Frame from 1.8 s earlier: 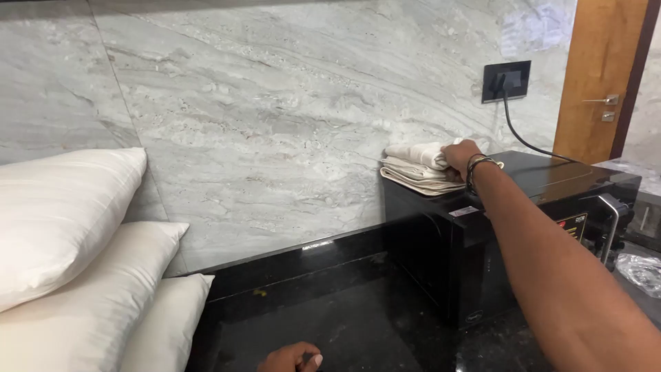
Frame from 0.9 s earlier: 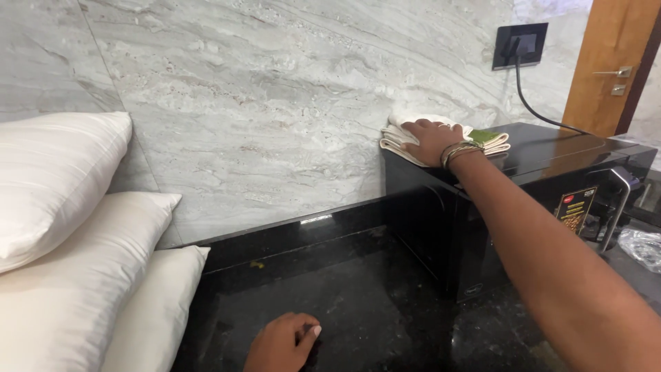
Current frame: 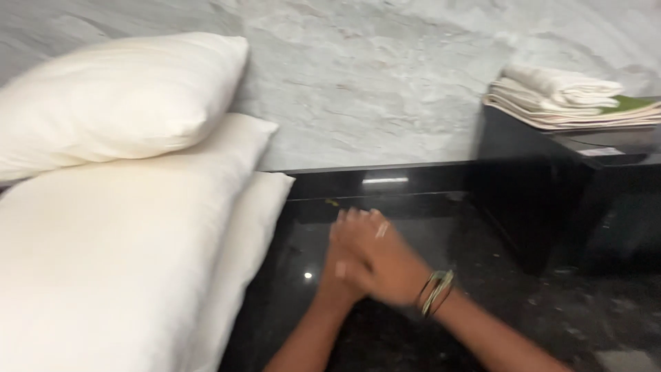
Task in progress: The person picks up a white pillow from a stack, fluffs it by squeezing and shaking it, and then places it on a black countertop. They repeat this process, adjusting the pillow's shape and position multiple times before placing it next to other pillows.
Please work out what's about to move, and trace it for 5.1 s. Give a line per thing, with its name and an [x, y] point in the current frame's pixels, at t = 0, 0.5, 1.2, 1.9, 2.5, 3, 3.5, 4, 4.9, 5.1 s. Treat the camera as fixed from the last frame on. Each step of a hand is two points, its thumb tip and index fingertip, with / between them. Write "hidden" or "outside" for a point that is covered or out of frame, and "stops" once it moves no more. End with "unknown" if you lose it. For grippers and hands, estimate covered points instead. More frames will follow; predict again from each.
small white pillow: [122, 101] [122, 101] [89, 106] [384, 231] [326, 218] [355, 190] [351, 172] [372, 218] [400, 212] [397, 213]
left hand: [381, 247]/[370, 209] [382, 271]/[389, 254] [131, 149]/[127, 91] [391, 232]/[376, 196] [323, 216]/[327, 187] [376, 242]/[380, 226] [338, 214]/[307, 171] [378, 241]/[341, 181] [360, 222]/[342, 178] [386, 232]/[363, 187]
right hand: [345, 269]/[339, 232] [375, 272]/[375, 244] [362, 262]/[367, 254] [458, 188]/[441, 164] [358, 312]/[364, 206] [382, 238]/[388, 202] [402, 239]/[401, 194] [390, 242]/[405, 180] [449, 194]/[446, 177] [420, 221]/[429, 192]

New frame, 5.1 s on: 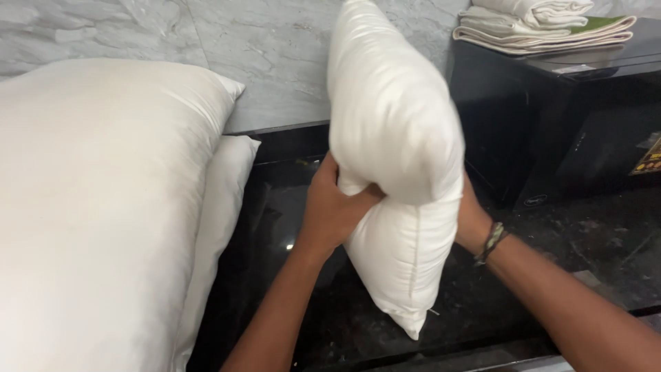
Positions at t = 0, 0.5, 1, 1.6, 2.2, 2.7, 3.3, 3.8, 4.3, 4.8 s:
small white pillow: [398, 165] [386, 186] [360, 175] [358, 174] [360, 163] [408, 155] [401, 166] [402, 167] [431, 147] [391, 149]
left hand: [391, 185]/[360, 140] [345, 176]/[335, 150] [300, 180]/[319, 168] [306, 186]/[320, 173] [279, 162]/[308, 140] [333, 168]/[326, 171] [331, 179]/[340, 170] [321, 168]/[334, 153] [368, 196]/[366, 137] [335, 168]/[333, 142]
right hand: [421, 172]/[427, 142] [439, 129]/[431, 139] [429, 157]/[410, 139] [431, 160]/[410, 138] [435, 161]/[398, 154] [452, 167]/[418, 168] [443, 173]/[416, 169] [444, 166]/[416, 162] [470, 162]/[458, 139] [440, 160]/[427, 135]

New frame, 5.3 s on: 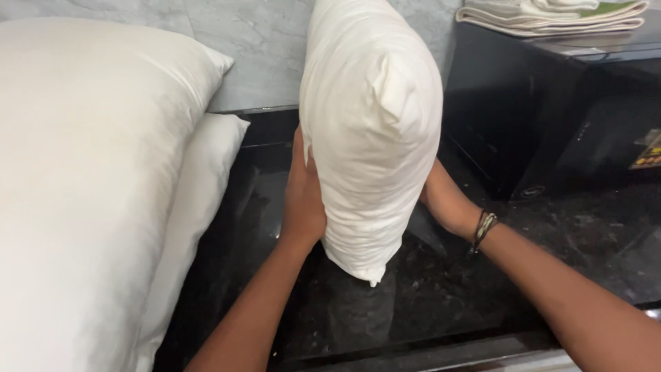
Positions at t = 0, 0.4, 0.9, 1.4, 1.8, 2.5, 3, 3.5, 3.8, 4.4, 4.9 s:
small white pillow: [368, 134] [384, 126] [356, 136] [360, 135] [351, 156] [376, 123] [408, 165] [421, 167] [424, 163] [433, 125] [412, 130]
left hand: [313, 145]/[302, 117] [344, 150]/[339, 141] [328, 165]/[321, 144] [308, 154]/[319, 161] [329, 175]/[323, 150] [310, 159]/[313, 133] [331, 162]/[307, 130] [377, 177]/[324, 120] [373, 170]/[321, 120] [350, 171]/[322, 96] [339, 159]/[314, 108]
right hand: [414, 144]/[399, 127] [406, 150]/[394, 130] [431, 143]/[407, 126] [395, 186]/[399, 132] [391, 176]/[395, 138] [468, 120]/[425, 113] [460, 168]/[436, 160] [464, 157]/[438, 157] [460, 150]/[433, 145] [470, 140]/[437, 123] [428, 172]/[421, 140]

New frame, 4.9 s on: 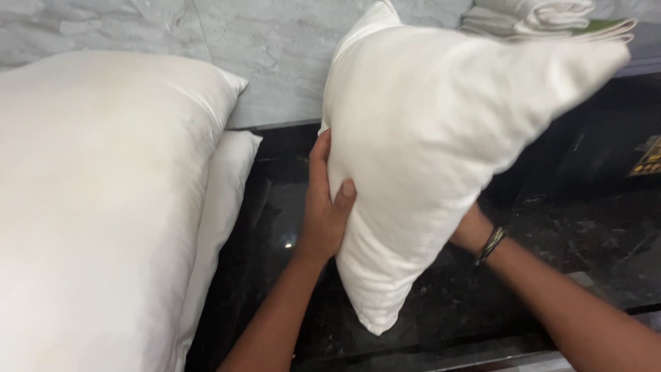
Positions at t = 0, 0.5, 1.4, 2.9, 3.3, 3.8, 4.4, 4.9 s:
small white pillow: [418, 150] [420, 168] [429, 160] [419, 180] [396, 145] [376, 150] [359, 205] [351, 208]
left hand: [353, 177]/[329, 132] [363, 159]/[364, 160] [356, 167]/[338, 171] [356, 206]/[359, 175] [356, 42]/[330, 52] [274, 140]/[240, 119] [293, 178]/[260, 160] [374, 219]/[365, 177]
right hand: [434, 188]/[427, 157] [430, 175]/[437, 159] [422, 189]/[434, 158] [472, 221]/[501, 96] [510, 173]/[490, 120] [463, 147]/[457, 121] [417, 177]/[436, 132] [363, 266]/[365, 193]

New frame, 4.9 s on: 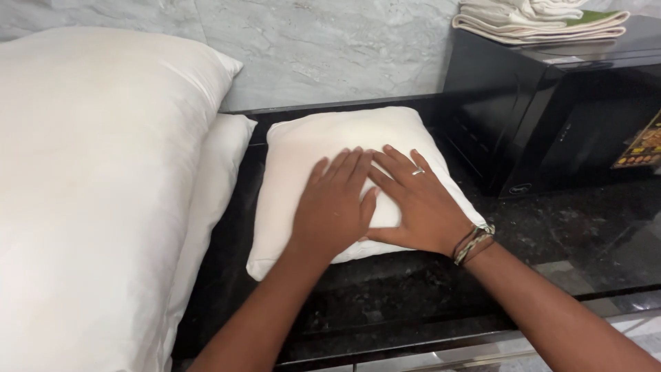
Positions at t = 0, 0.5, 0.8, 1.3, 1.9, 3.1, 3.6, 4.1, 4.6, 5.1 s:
small white pillow: [353, 181] [355, 173] [355, 170] [351, 161] [349, 159] [345, 165] [347, 162] [351, 160] [356, 162] [357, 155]
left hand: [374, 192]/[367, 152] [328, 188]/[305, 145] [289, 175]/[267, 190] [351, 205]/[339, 163] [293, 196]/[281, 161] [257, 241]/[251, 218] [231, 225]/[239, 219] [270, 212]/[271, 197] [338, 176]/[307, 136] [311, 149]/[298, 142]
right hand: [364, 235]/[366, 167] [386, 204]/[399, 150] [418, 168]/[429, 173] [356, 216]/[351, 154] [409, 182]/[405, 147] [439, 213]/[450, 197] [466, 205]/[470, 197] [465, 182]/[471, 188] [374, 175]/[381, 128] [413, 128]/[414, 119]

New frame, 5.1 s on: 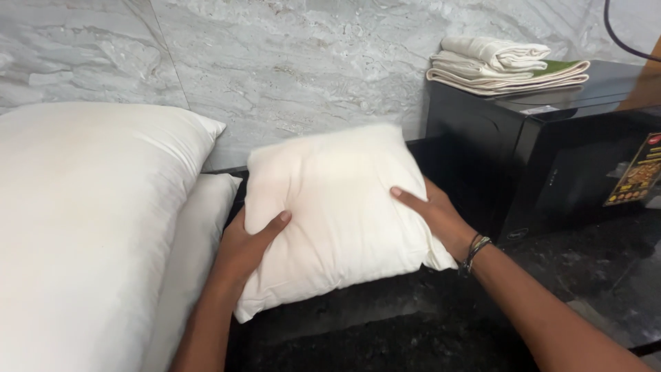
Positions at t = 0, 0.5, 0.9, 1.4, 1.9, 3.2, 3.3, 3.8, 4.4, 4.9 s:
small white pillow: [339, 217] [408, 190] [330, 192] [356, 205] [358, 216] [367, 225] [359, 227] [323, 240] [287, 271] [352, 238]
left hand: [289, 216]/[276, 205] [370, 257]/[352, 253] [298, 199]/[280, 201] [334, 228]/[305, 209] [320, 205]/[315, 203] [291, 191]/[315, 207] [305, 211]/[315, 212] [276, 224]/[287, 210] [227, 228]/[253, 219] [220, 205]/[256, 206]
right hand: [394, 189]/[394, 176] [439, 192]/[426, 172] [394, 204]/[383, 166] [370, 235]/[367, 209] [403, 181]/[398, 194] [400, 194]/[396, 191] [398, 194]/[392, 197] [395, 206]/[380, 191] [394, 251]/[373, 233] [409, 204]/[409, 199]

